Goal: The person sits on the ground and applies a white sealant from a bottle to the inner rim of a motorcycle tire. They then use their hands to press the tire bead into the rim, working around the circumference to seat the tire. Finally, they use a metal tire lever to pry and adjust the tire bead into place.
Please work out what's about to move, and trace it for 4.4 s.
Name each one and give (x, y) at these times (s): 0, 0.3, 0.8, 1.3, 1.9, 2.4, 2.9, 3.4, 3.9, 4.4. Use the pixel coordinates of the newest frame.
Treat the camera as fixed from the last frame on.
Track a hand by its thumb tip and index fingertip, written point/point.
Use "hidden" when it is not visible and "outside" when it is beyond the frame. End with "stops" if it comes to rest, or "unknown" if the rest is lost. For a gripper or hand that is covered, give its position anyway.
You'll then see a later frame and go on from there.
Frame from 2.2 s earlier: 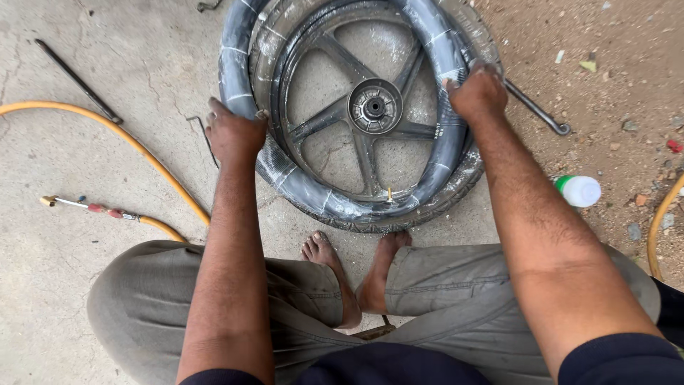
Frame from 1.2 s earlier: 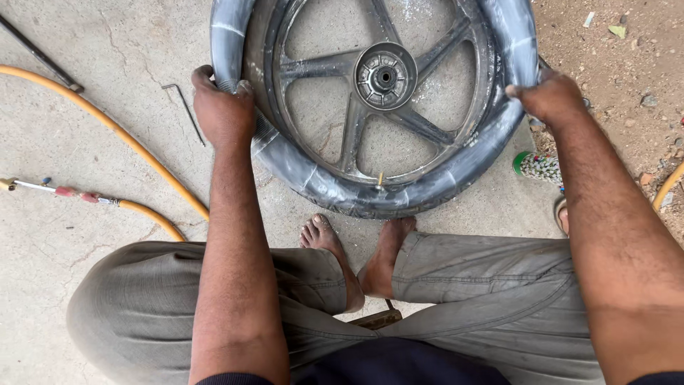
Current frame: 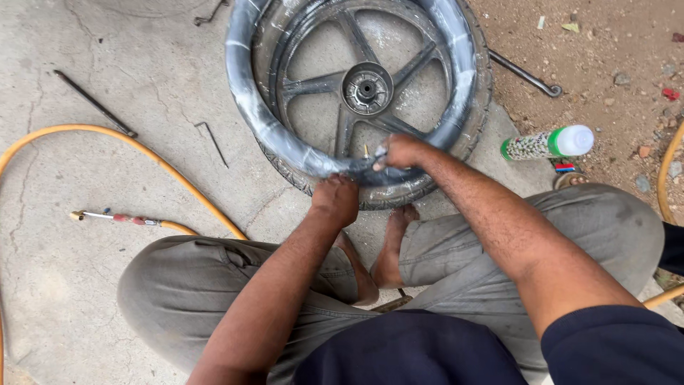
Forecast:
powdered gray inner tube: (347, 169) (351, 160) (346, 160) (305, 148) (304, 141) (322, 156) (325, 166) (314, 106) (321, 151) (424, 43)
left hand: (348, 198)/(345, 183) (350, 196)/(355, 176) (343, 205)/(354, 164) (350, 215)/(350, 182) (350, 222)/(351, 187) (384, 219)/(377, 182) (282, 121)/(254, 117) (336, 198)/(350, 179) (326, 228)/(332, 201) (328, 216)/(332, 196)
right hand: (376, 172)/(382, 165) (375, 162)/(383, 150) (371, 165)/(379, 155) (370, 187)/(377, 169) (361, 175)/(372, 182) (387, 179)/(403, 179) (350, 156)/(358, 151) (319, 95)/(324, 102) (324, 142)/(342, 132) (345, 182)/(352, 183)

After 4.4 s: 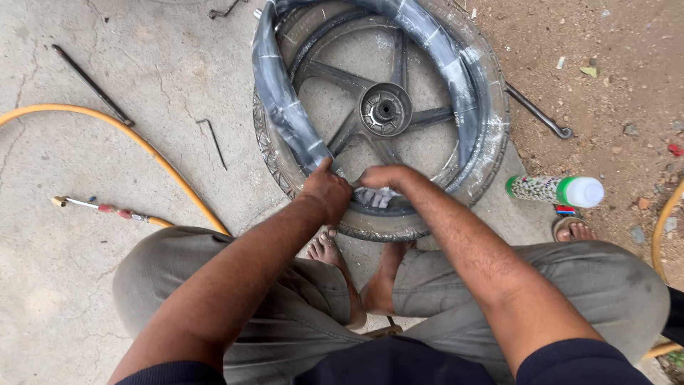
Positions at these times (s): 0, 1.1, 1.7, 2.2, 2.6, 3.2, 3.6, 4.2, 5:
powdered gray inner tube: (444, 59) (483, 49) (520, 87) (510, 96) (500, 99) (495, 98) (492, 102) (478, 92) (469, 113)
left hand: (331, 219)/(338, 198) (275, 155)/(251, 147) (356, 221)/(363, 198) (349, 243)/(345, 212) (356, 217)/(354, 204) (357, 228)/(355, 206) (359, 224)/(356, 204) (364, 221)/(361, 200) (310, 202)/(306, 184)
right hand: (349, 186)/(354, 188) (424, 111)/(421, 90) (478, 119)/(476, 112) (461, 145)/(445, 127) (427, 166)/(424, 148) (404, 185)/(401, 179) (369, 177)/(380, 160) (352, 167)/(356, 178) (382, 183)/(393, 164)

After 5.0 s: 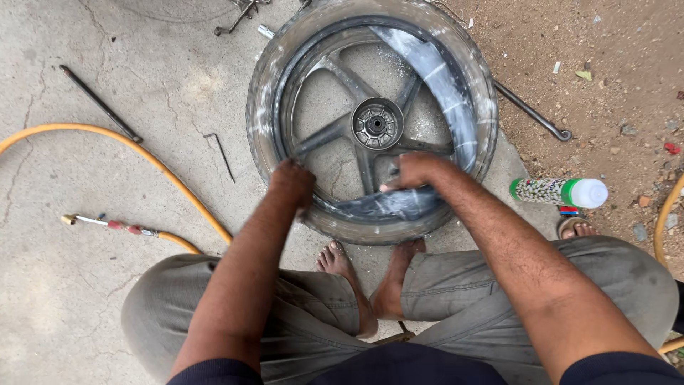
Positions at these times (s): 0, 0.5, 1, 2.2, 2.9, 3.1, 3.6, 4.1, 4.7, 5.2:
motorcycle wheel with tire: (376, 124) (373, 127) (370, 123) (376, 119) (374, 122) (376, 122) (370, 130) (369, 133) (361, 138) (363, 141)
powdered gray inner tube: (460, 128) (414, 191) (418, 168) stops
left hand: (311, 210)/(307, 191) (378, 250)/(381, 221) (298, 113)/(266, 86) (287, 99)/(243, 76) (329, 31)/outside (331, 21)/outside (330, 34)/outside (335, 35)/(336, 11) (336, 38)/(337, 23) (337, 38)/(338, 23)
right hand: (382, 189)/(392, 169) (428, 202)/(429, 191) (371, 144)/(384, 128) (325, 109)/(343, 95) (325, 109)/(340, 93) (326, 103)/(342, 81) (351, 75)/(357, 39) (338, 62)/(357, 42) stops

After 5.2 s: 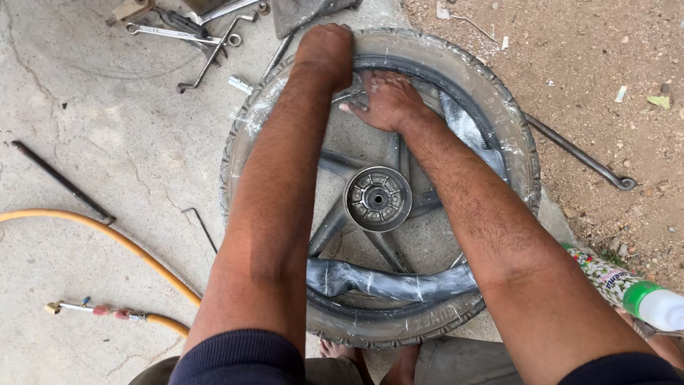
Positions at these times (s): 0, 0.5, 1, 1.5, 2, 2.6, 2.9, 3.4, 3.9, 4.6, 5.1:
powdered gray inner tube: (454, 280) (454, 280) (454, 280) (454, 280) (454, 280) (454, 280) (454, 280) (469, 269) (468, 275) stops
left hand: (336, 69)/(337, 46) (336, 72)/(335, 47) (339, 70)/(338, 45) (341, 74)/(337, 43) (345, 73)/(339, 42) (344, 69)/(341, 41) (348, 73)/(340, 43) (349, 56)/(349, 33) (353, 59)/(347, 19) (317, 99)/(305, 40) (328, 76)/(316, 33)
right hand: (342, 108)/(364, 69) (339, 114)/(363, 71) (339, 115)/(364, 73) (342, 107)/(364, 76) (348, 108)/(363, 76) (345, 110)/(363, 87) (345, 107)/(355, 82) (367, 102)/(367, 75) (354, 118)/(372, 73) (349, 117)/(369, 74) (356, 104)/(376, 76)

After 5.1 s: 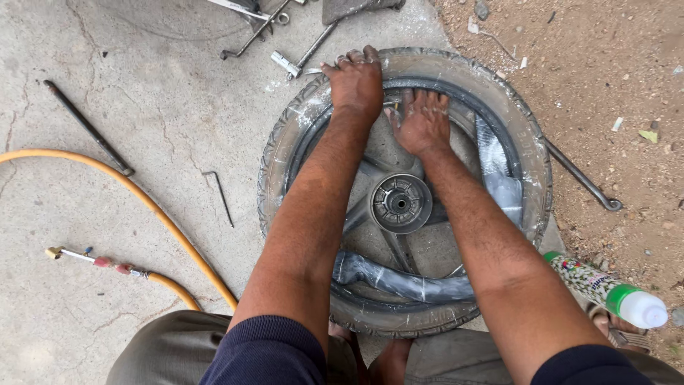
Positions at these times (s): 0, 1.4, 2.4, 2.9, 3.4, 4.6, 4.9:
motorcycle wheel with tire: (401, 201) (402, 188) (479, 195) (420, 174) (421, 174) (411, 174) (411, 174)
powdered gray inner tube: (457, 287) (457, 287) (558, 241) (515, 294) (504, 277) (464, 269) (464, 269)
small metal valve nut: hidden hidden (370, 322) (370, 262) hidden hidden hidden
left hand: (370, 85)/(368, 43) (313, 222)/(266, 216) (272, 241)/(308, 168) (373, 260)/(366, 243) (290, 254)/(272, 231) (411, 124)/(406, 99) (375, 55)/outside
right hand: (389, 114)/(410, 92) (413, 309)/(430, 278) (533, 279)/(536, 234) (441, 271)/(434, 253) (402, 267)/(435, 272) (439, 122)/(423, 137) (422, 113)/(412, 103)

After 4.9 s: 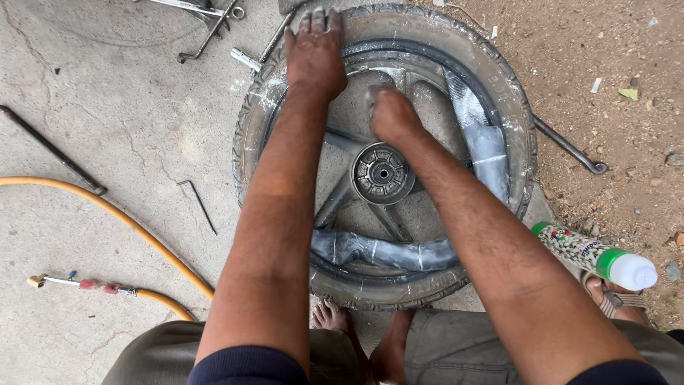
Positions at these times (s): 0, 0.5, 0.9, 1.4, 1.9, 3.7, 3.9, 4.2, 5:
motorcycle wheel with tire: (383, 170) (380, 180) (378, 175) (375, 179) (379, 179) hidden (378, 183) stops
powdered gray inner tube: (440, 253) (440, 253) (440, 253) (440, 253) (440, 253) (459, 248) (462, 247) (455, 251) (455, 251)
left hand: (327, 64)/(330, 8) (346, 62)/(341, 7) (344, 50)/(342, 37) (339, 63)/(341, 52) (342, 65)/(343, 55) unknown
right hand: (380, 113)/(370, 104) (374, 108)/(374, 86) (356, 106)/(368, 58) (353, 99)/(370, 58) (343, 96)/(367, 59) (353, 95)/(358, 73) (359, 87)/(367, 64) (358, 75)/(364, 73) (353, 57)/(359, 68)

